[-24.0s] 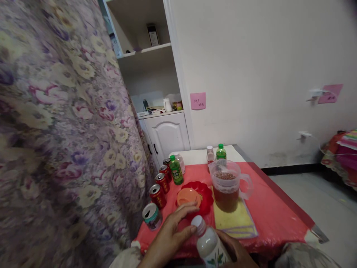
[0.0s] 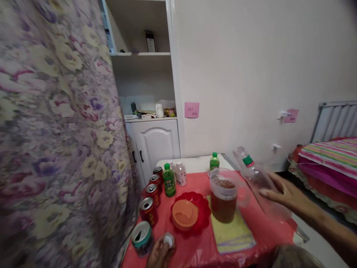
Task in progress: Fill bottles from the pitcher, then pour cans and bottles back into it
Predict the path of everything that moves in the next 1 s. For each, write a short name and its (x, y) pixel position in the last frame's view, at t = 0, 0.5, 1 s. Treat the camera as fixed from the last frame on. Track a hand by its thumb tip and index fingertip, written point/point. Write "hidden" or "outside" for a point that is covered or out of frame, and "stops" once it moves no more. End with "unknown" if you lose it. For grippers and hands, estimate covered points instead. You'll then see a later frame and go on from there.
clear plastic bottle with green tag: (263, 186) (242, 217) (218, 250)
white bottle cap: (168, 240) (170, 239) (186, 226)
left hand: (167, 241)/(168, 235) (170, 240)/(170, 234) (189, 229)/(189, 223)

